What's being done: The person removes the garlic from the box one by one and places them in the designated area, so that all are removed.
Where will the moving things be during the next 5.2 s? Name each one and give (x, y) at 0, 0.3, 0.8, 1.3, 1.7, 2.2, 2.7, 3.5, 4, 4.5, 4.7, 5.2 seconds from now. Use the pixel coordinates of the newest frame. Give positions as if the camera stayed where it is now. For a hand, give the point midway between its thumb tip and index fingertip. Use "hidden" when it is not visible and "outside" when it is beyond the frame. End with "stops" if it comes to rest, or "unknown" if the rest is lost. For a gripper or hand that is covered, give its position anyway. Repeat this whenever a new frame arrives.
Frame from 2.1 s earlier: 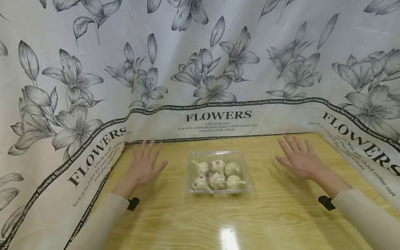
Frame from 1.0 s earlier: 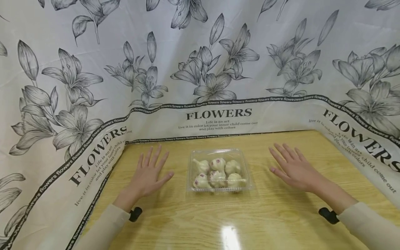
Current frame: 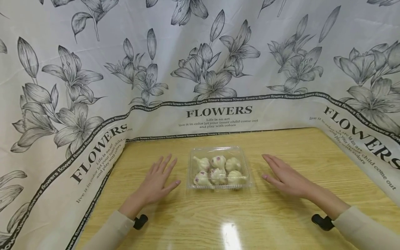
left hand: (185, 168) (186, 168) (189, 175) (194, 182) (194, 183) (195, 185) (197, 187) (196, 188) (196, 190) (196, 194) (197, 194) (197, 197)
right hand: (268, 164) (265, 168) (261, 177) (259, 180) (258, 182) (257, 184) (256, 185) (254, 186) (254, 189) (256, 191) stops

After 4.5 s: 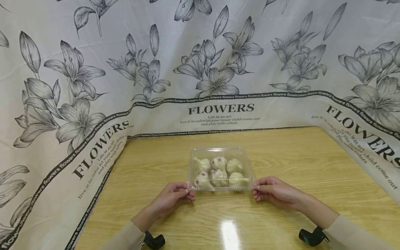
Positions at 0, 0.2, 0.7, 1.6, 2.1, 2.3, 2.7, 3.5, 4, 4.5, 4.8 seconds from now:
left hand: (198, 190) (199, 191) (199, 194) (198, 192) (195, 176) (198, 174) (206, 176) stops
right hand: (258, 188) (258, 189) (259, 190) (259, 189) (257, 177) (254, 178) (249, 178) (239, 181) (234, 183) stops

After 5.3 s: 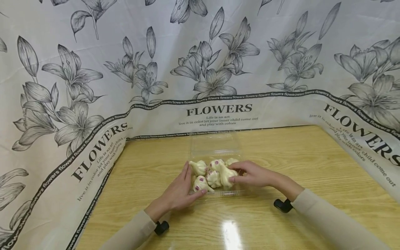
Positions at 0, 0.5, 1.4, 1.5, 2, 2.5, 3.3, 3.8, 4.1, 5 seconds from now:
white garlic bulb: (229, 176) (229, 167) (245, 152) (247, 151) (252, 146) (255, 146) stops
right hand: (233, 175) (235, 166) (253, 150) (254, 149) (259, 143) (260, 144) (262, 142) (262, 141) (264, 141) (267, 148)

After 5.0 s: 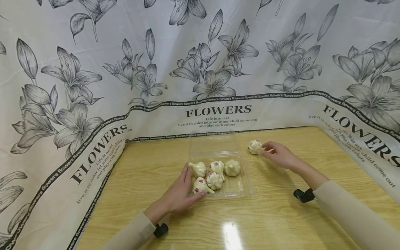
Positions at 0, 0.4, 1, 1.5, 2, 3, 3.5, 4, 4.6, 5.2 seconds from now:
white garlic bulb: (215, 181) (215, 181) (215, 181) (215, 181) (215, 181) (215, 182) (217, 181) (224, 176) (234, 168) (247, 154)
right hand: (266, 149) (258, 155) (243, 170) (232, 179) (223, 179) (220, 182) (222, 180) (230, 176) (240, 168) (252, 157)

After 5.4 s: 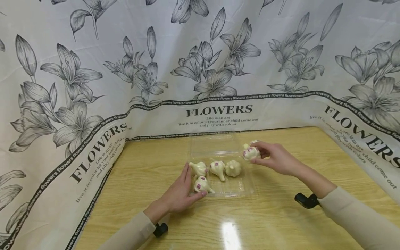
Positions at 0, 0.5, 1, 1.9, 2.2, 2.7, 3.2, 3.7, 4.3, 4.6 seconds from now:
white garlic bulb: (251, 153) (262, 148) (270, 144) (274, 144) stops
right hand: (256, 154) (266, 149) (274, 144) (278, 142) (279, 144) (279, 142) (280, 143) (285, 143) (276, 146) (267, 150)

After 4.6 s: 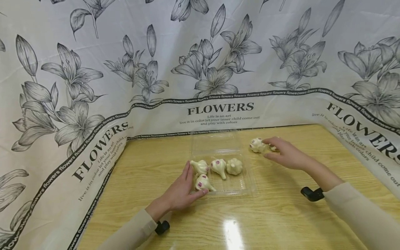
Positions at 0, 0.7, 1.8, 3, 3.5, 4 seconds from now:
white garlic bulb: (234, 166) (234, 166) (232, 172) (229, 176) (228, 179) (225, 182)
right hand: (268, 148) (246, 161) (237, 168) (240, 176) (241, 182) (240, 182)

